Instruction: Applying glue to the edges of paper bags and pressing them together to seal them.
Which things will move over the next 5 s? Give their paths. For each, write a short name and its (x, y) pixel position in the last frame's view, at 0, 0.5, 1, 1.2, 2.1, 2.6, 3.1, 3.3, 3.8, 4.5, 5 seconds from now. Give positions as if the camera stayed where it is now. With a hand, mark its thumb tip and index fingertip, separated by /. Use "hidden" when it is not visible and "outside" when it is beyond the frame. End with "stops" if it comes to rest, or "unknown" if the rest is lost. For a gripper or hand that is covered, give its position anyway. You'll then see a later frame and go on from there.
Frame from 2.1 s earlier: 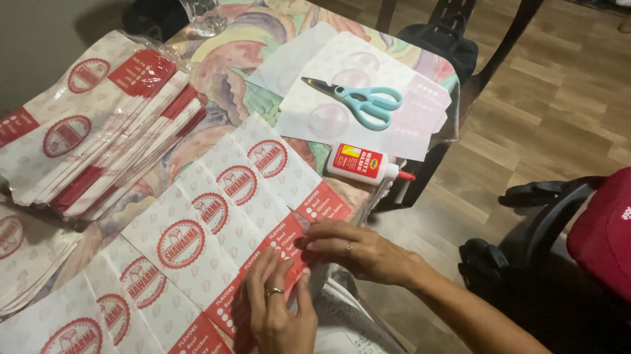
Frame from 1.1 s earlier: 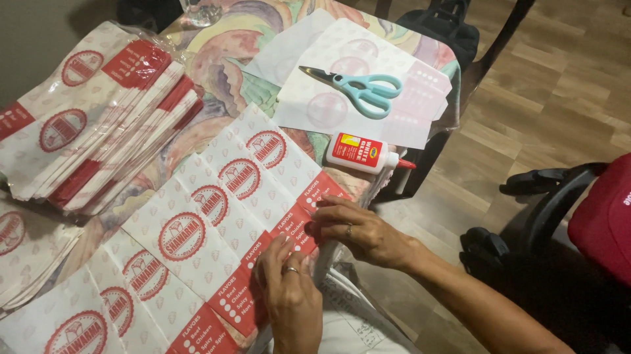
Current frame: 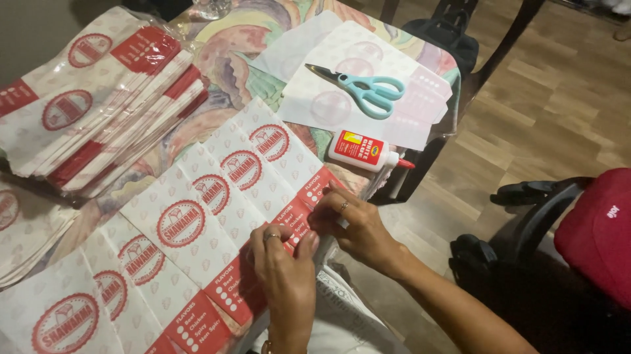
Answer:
left hand: (312, 236)/(294, 237) (294, 264)/(293, 255) (277, 282)/(270, 275) (276, 283)/(274, 283) (264, 283)/(257, 274) (265, 279)/(259, 267) (238, 319)/(231, 317) (244, 319)/(238, 317) (236, 311)/(239, 319) (231, 324)/(225, 307) (224, 321)/(220, 309)
right hand: (313, 220)/(315, 216) (327, 218)/(310, 212) (299, 268)/(283, 265) (299, 268)/(285, 264) (278, 254)/(277, 247) (280, 251)/(273, 248) (257, 310)/(243, 302) (265, 301)/(250, 300) (251, 295)/(254, 296) (249, 287)/(248, 286) (255, 284)/(242, 282)

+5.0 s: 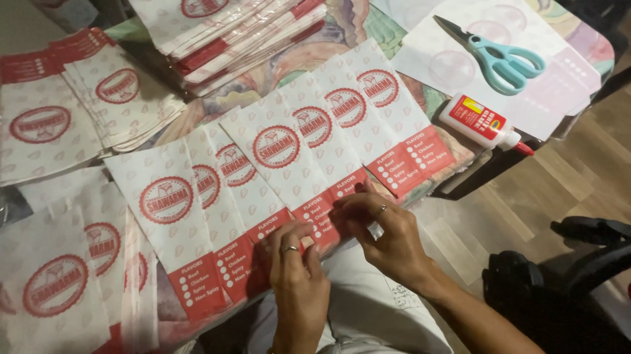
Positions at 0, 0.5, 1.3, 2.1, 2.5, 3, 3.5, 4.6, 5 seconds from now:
left hand: (309, 241)/(311, 229) (274, 275)/(268, 270) (275, 268)/(273, 276) (288, 259)/(265, 254) (272, 263)/(267, 259) (272, 269)/(268, 260) (258, 283)/(269, 267) (225, 308)/(221, 303) (226, 296)/(214, 305)
right hand: (349, 216)/(342, 210) (297, 271)/(286, 255) (295, 253)/(300, 258) (303, 243)/(299, 240) (324, 233)/(314, 220) (304, 257)/(302, 247) (300, 249)/(289, 244) (260, 288)/(243, 289) (242, 281)/(249, 288)

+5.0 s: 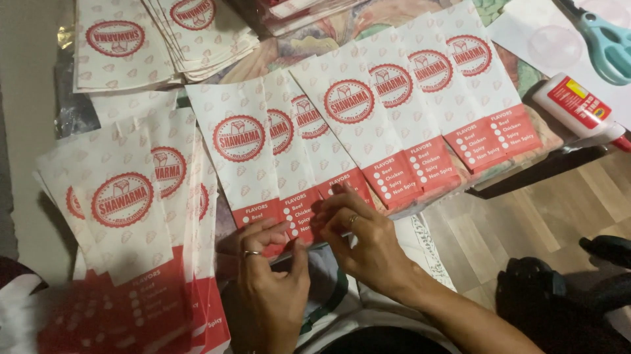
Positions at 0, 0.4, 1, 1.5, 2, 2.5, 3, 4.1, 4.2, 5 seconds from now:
left hand: (295, 240)/(287, 244) (289, 236)/(279, 234) (286, 248)/(288, 239) (242, 272)/(233, 252) (241, 268)/(243, 268) (237, 264)/(243, 261) (237, 260)/(229, 254) (255, 244)/(221, 246) (250, 245)/(219, 246) (269, 254)/(262, 236)
right hand: (318, 226)/(325, 234) (324, 225)/(321, 223) (326, 221)/(320, 218) (280, 265)/(263, 253) (285, 259)/(261, 259) (270, 249)/(267, 254) (264, 249)/(269, 247) (297, 237)/(284, 234) (297, 239)/(287, 234) (458, 192)/(454, 176)

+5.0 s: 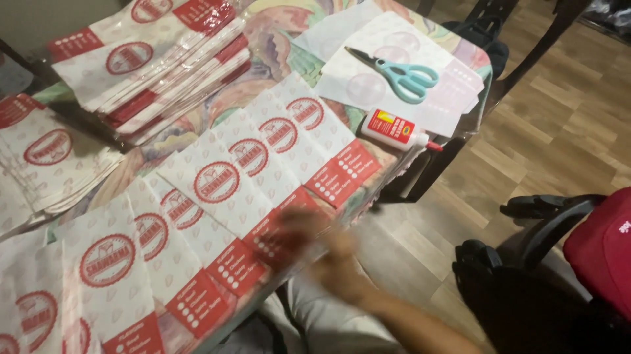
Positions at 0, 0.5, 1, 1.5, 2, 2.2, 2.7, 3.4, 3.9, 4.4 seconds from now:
bunch of red and white shawarma paper bags: (218, 214) (218, 214) (218, 214) (218, 214) (228, 211) (222, 215) (230, 219) (176, 200) (169, 225) (173, 226)
left hand: (204, 348)/(191, 332) (348, 194)/(343, 193) (336, 202)/(343, 189) (318, 225)/(325, 218) (220, 254)/(173, 238) (194, 243)/(142, 233) (223, 228)/(158, 213) (167, 234)/(169, 223) (155, 227)/(166, 229) (151, 239)/(154, 228)
right hand: (293, 244)/(284, 232) (358, 186)/(353, 174) (360, 184)/(351, 175) (348, 173)/(343, 148) (288, 242)/(285, 200) (303, 191)/(311, 175) (253, 199)/(253, 160) (166, 245)/(87, 140) (198, 243)/(183, 232) (232, 261)/(247, 187)

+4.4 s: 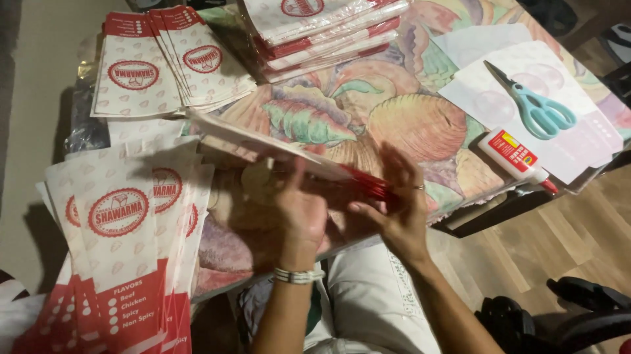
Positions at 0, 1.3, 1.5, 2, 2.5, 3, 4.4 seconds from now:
bunch of red and white shawarma paper bags: (293, 157) (329, 187) (331, 188) (325, 186) stops
left hand: (299, 157)/(291, 151) (291, 193)/(268, 152) (296, 190)/(276, 154) (294, 190)/(264, 158) (289, 195)/(259, 159) (289, 197)/(277, 180) (291, 196)/(282, 181)
right hand: (347, 205)/(391, 146) (441, 168)/(431, 146) (441, 168)/(439, 160) (434, 172)/(434, 166) (430, 171)/(429, 168) (433, 168)/(432, 165) (436, 162)/(438, 151)

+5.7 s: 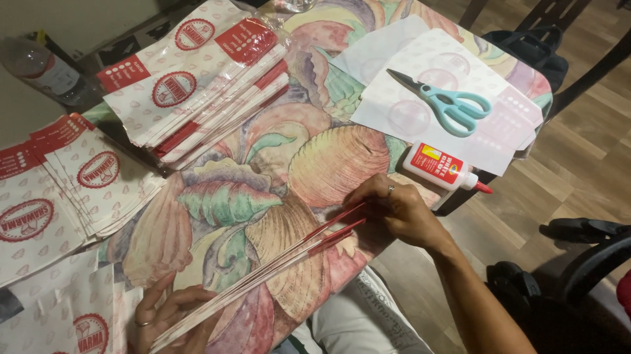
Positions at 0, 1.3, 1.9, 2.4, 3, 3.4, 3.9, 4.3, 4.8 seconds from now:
left hand: (220, 307)/(177, 273) (223, 307)/(189, 277) (217, 304)/(175, 273) (221, 304)/(178, 274) (220, 306)/(176, 271) (223, 307)/(178, 269) (219, 308)/(179, 273) (221, 303)/(196, 286) (217, 307)/(176, 271)
right hand: (362, 207)/(351, 203) (358, 243)/(358, 218) (360, 223)/(349, 203) (360, 225)/(356, 224) (362, 250)/(345, 196) (355, 219)/(342, 212) (350, 220)/(343, 212) (348, 226)/(343, 209) (353, 217)/(331, 208)

